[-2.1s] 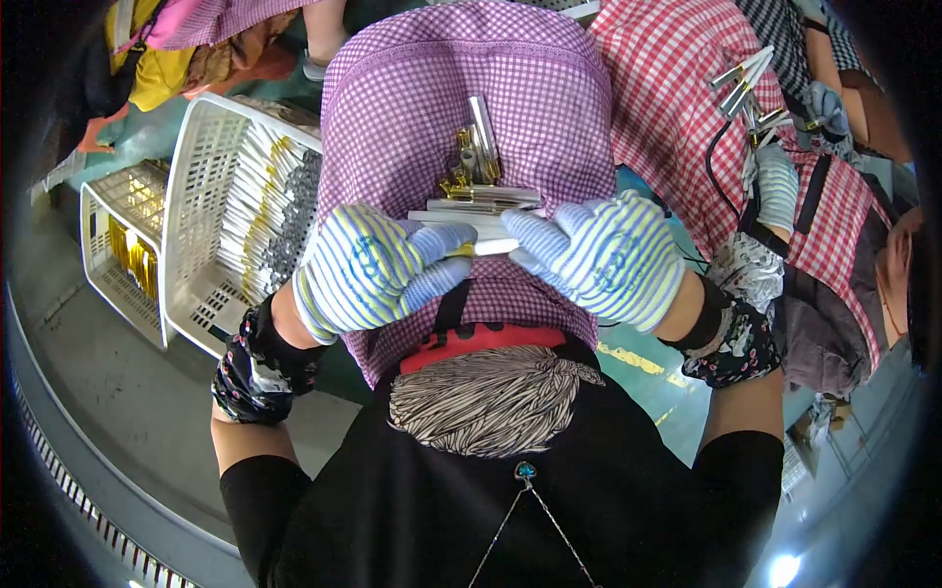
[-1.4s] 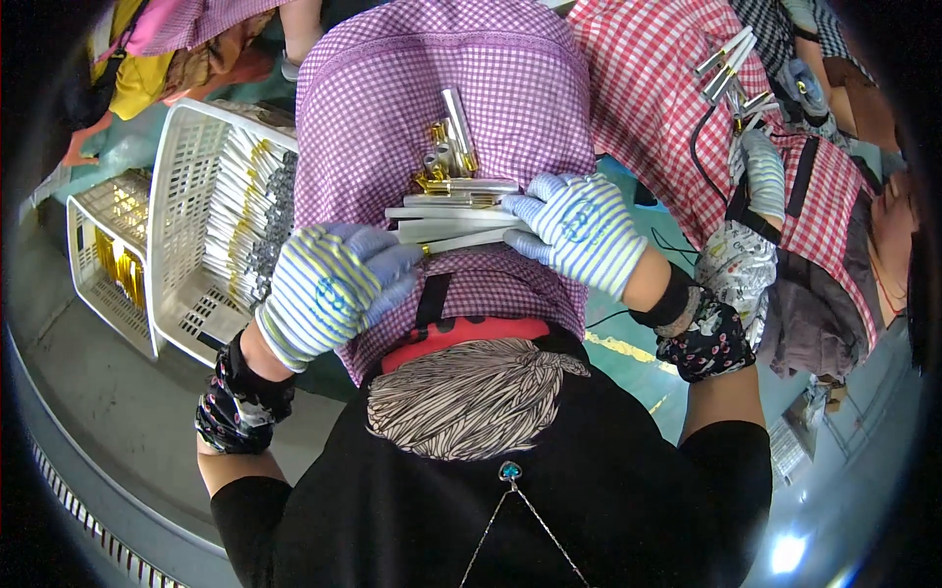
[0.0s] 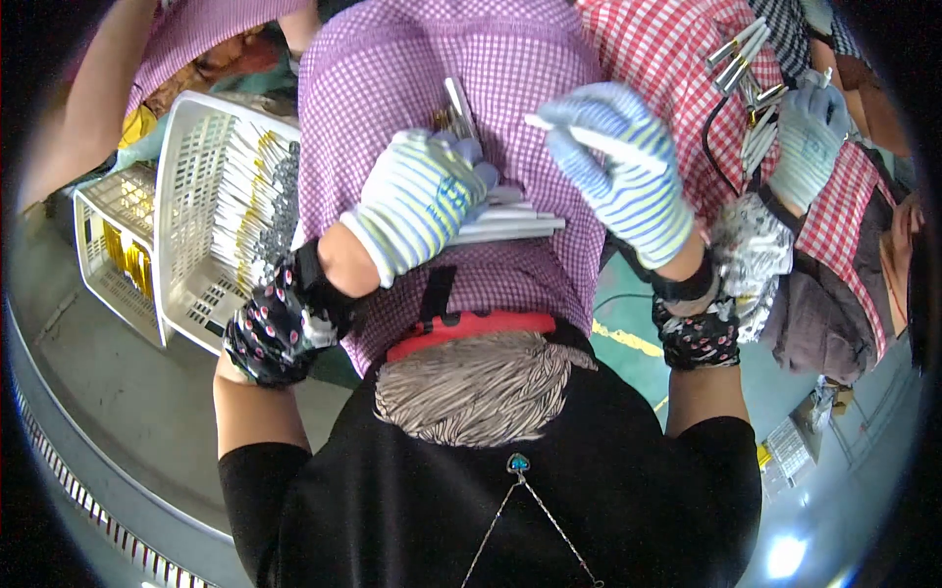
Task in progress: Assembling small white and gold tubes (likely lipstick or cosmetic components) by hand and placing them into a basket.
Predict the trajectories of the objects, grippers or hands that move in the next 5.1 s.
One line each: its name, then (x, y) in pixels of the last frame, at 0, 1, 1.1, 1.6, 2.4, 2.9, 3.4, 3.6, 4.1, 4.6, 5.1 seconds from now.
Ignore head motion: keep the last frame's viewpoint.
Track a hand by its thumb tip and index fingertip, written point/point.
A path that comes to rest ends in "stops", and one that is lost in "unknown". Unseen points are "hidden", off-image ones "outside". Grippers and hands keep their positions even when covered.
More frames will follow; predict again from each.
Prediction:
white plastic tube: (595, 141) (494, 183) (483, 212) (491, 262) (494, 243) (494, 243) (494, 243) (494, 243) (494, 243) (494, 243) hidden
silver cap with gold collar: hidden (360, 191) (368, 221) (431, 273) (401, 254) (401, 254) (401, 254) (401, 254) (401, 254) (401, 254) hidden
white plastic tube: hidden hidden hidden hidden (473, 196) (585, 157) (586, 109) (543, 105) (498, 151) (486, 188) (477, 254)
silver cap with gold collar: hidden hidden hidden hidden hidden hidden (455, 148) (426, 151) (368, 141) (387, 203) (434, 257)
left hand: (480, 203)/(478, 175) (358, 222)/(355, 184) (372, 247)/(379, 208) (425, 285)/(433, 246) (386, 237)/(409, 204) (452, 134)/(467, 116) (449, 169)/(448, 129) (421, 180)/(413, 143) (383, 166)/(402, 127) (409, 229)/(418, 173) (422, 267)/(433, 241)
right hand: (555, 132)/(549, 117) (502, 201)/(505, 156) (502, 219)/(507, 174) (499, 272)/(508, 244) (495, 193)/(504, 184) (627, 176)/(630, 153) (545, 116)/(548, 89) (521, 126)/(507, 96) (493, 166)/(477, 140) (493, 208)/(482, 156) (476, 266)/(476, 242)

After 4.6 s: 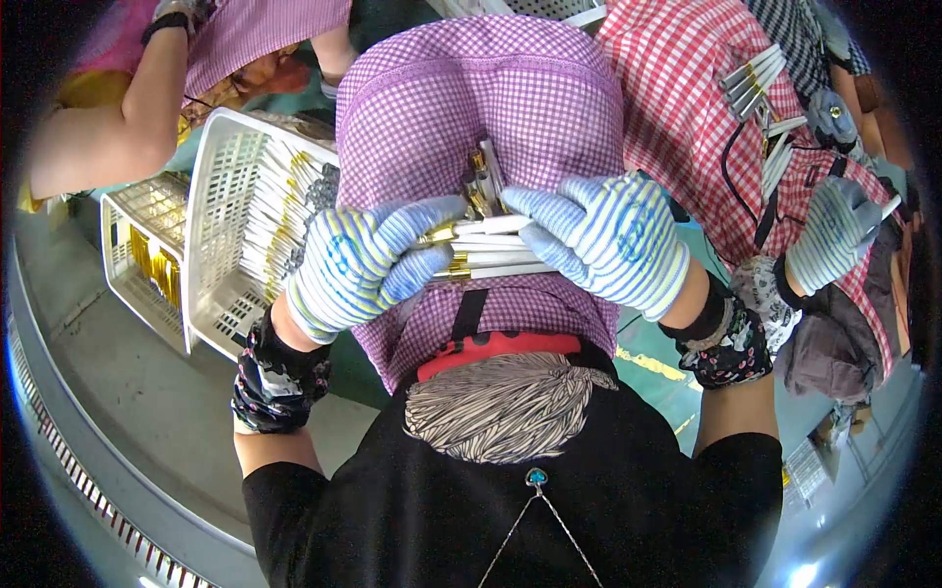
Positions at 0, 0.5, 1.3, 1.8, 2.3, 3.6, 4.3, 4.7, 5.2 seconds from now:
white plastic tube: (518, 223) (507, 284) (520, 277) (520, 277) (520, 277) (520, 277) (520, 277) (520, 277) hidden
silver cap with gold collar: (427, 238) (469, 288) (430, 284) (430, 284) (430, 284) (430, 284) (430, 284) (430, 284) hidden
white plastic tube: hidden hidden (494, 249) (652, 208) (617, 185) (627, 192) (603, 223) (560, 244) (540, 294)
silver cap with gold collar: hidden hidden hidden hidden hidden (433, 182) (452, 237) (417, 241) (456, 295)
left hand: (444, 259)/(453, 206) (454, 294)/(466, 270) (424, 235)/(440, 211) (481, 197)/(497, 162) (447, 221)/(468, 198) (401, 193)/(415, 170) (445, 260)/(461, 218) (410, 258)/(422, 225) (449, 318)/(456, 274)
right hand: (524, 241)/(514, 191) (506, 296)/(506, 272) (530, 268)/(534, 245) (605, 201)/(594, 181) (642, 172)/(583, 166) (696, 170)/(634, 183) (649, 183)/(594, 207) (584, 249)/(582, 214) (554, 299)/(546, 281)

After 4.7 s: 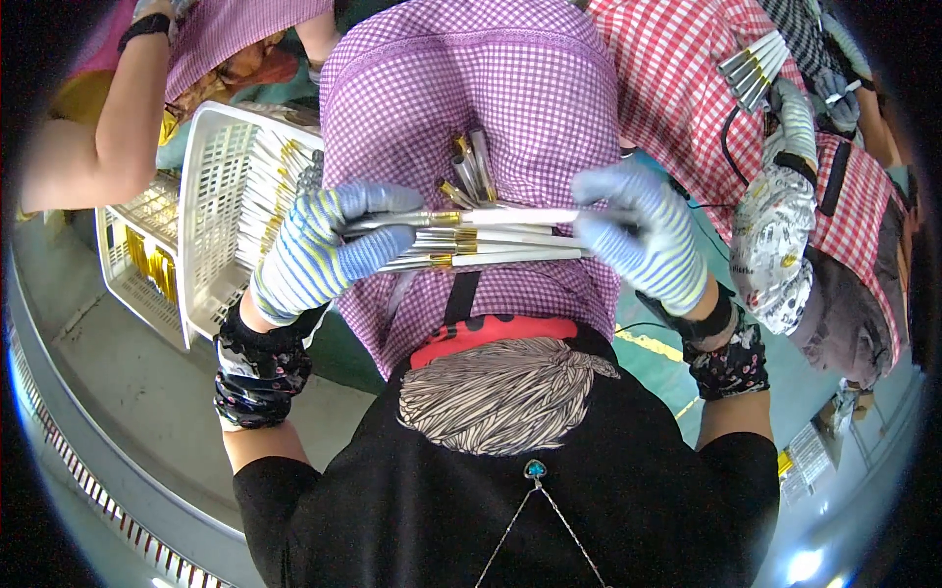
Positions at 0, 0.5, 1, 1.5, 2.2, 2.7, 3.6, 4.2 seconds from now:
white plastic tube: (552, 216) (534, 272) (506, 266) (506, 266) (506, 266) hidden hidden hidden
silver cap with gold collar: (403, 220) (444, 275) (413, 267) hidden hidden hidden hidden hidden
white plastic tube: hidden hidden hidden hidden (511, 176) (589, 125) (554, 178) (526, 266)
silver cap with gold collar: hidden hidden hidden hidden hidden hidden (417, 183) (449, 274)
left hand: (396, 238)/(408, 204) (437, 300)/(444, 253) (393, 303)/(412, 265) (425, 287)/(452, 247) (433, 265)/(446, 227) (478, 173)/(472, 127) (379, 198)/(388, 178) (446, 292)/(455, 249)
right hand: (579, 223)/(575, 185) (549, 277)/(541, 259) (539, 238)/(532, 215) (516, 248)/(525, 227) (516, 193)/(530, 173) (594, 142)/(589, 113) (566, 186)/(568, 158) (537, 276)/(537, 254)

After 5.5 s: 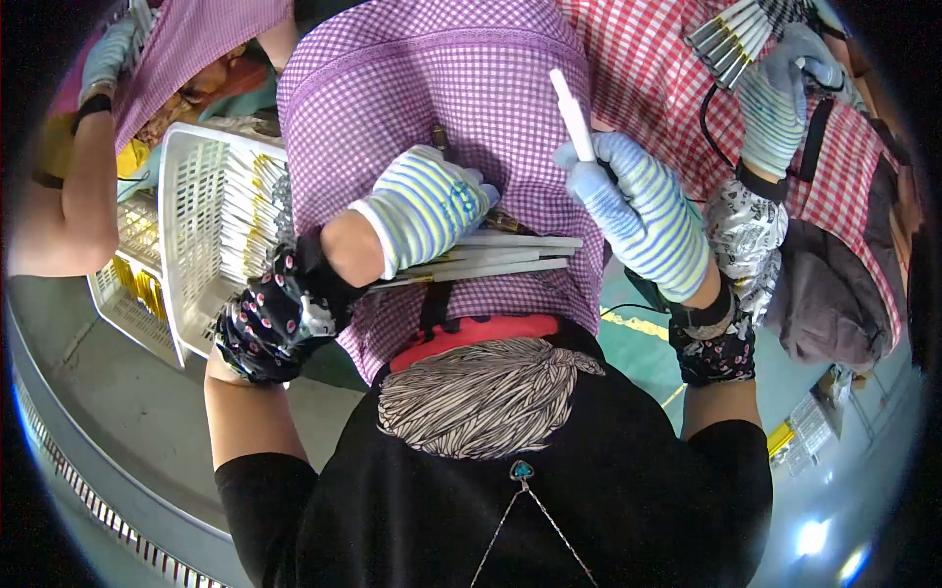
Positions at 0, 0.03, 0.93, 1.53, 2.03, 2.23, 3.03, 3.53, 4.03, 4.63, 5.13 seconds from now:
white plastic tube: (584, 150) (582, 153) (582, 163) (532, 194) (510, 239) (501, 265) hidden hidden hidden hidden hidden
silver cap with gold collar: hidden hidden hidden (431, 201) (446, 249) (451, 272) hidden hidden hidden hidden hidden
white plastic tube: hidden hidden hidden hidden hidden hidden hidden (461, 241) (599, 138) (614, 135) (521, 177)
silver cap with gold collar: hidden hidden hidden hidden hidden hidden hidden hidden hidden (458, 233) (410, 188)
left hand: (470, 215)/(472, 198) (473, 217)/(474, 199) (501, 227)/(495, 203) (433, 217)/(439, 185) (451, 265)/(452, 232) (447, 290)/(450, 260) (380, 250)/(371, 241) (416, 253)/(384, 242) (460, 213)/(465, 190) (452, 246)/(436, 237) (409, 210)/(407, 177)
right hand: (575, 171)/(568, 157) (574, 174)/(567, 159) (582, 190)/(580, 157) (542, 212)/(545, 175) (525, 249)/(528, 213) (512, 277)/(514, 249) (484, 260)/(477, 239) (509, 281)/(493, 259) (540, 164)/(499, 137) (600, 147)/(562, 126) (533, 192)/(522, 160)

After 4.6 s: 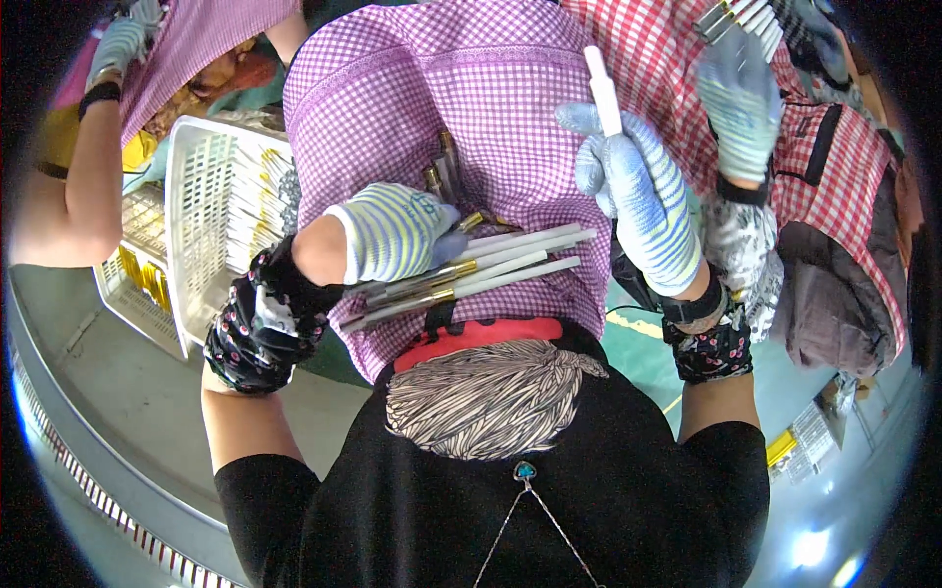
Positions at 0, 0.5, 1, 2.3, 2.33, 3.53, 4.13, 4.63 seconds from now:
white plastic tube: (612, 129) (520, 172) (498, 251) hidden hidden hidden hidden hidden
silver cap with gold collar: (459, 228) (409, 182) (425, 266) hidden hidden hidden hidden hidden
left hand: (453, 241)/(437, 232) (408, 204)/(406, 171) (418, 284)/(420, 246) (325, 175)/(331, 147) (310, 141)/(315, 115) (163, 130)/(150, 126) (168, 576)/(150, 561) unknown
right hand: (598, 141)/(560, 120) (531, 186)/(521, 154) (512, 260)/(503, 219) (501, 222)/(496, 195) (499, 220)/(492, 193) (537, 112)/(520, 100) outside (673, 13)/outside

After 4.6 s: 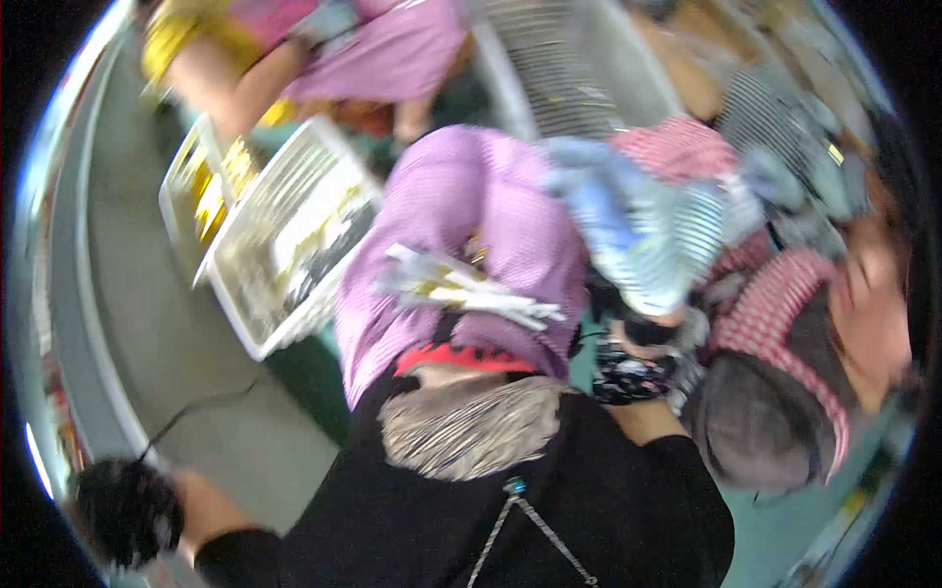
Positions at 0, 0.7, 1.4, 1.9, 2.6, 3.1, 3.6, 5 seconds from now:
bunch of white plastic tubes: hidden hidden hidden hidden (352, 0) (352, 0) (539, 318) (492, 290)
right hand: (567, 179)/(543, 155) (508, 228)/(502, 205) (535, 238)/(531, 236) (535, 242)/(537, 249) (533, 234)/(533, 240) (580, 161)/(584, 131) (511, 274)/(510, 239) (517, 286)/(518, 277)

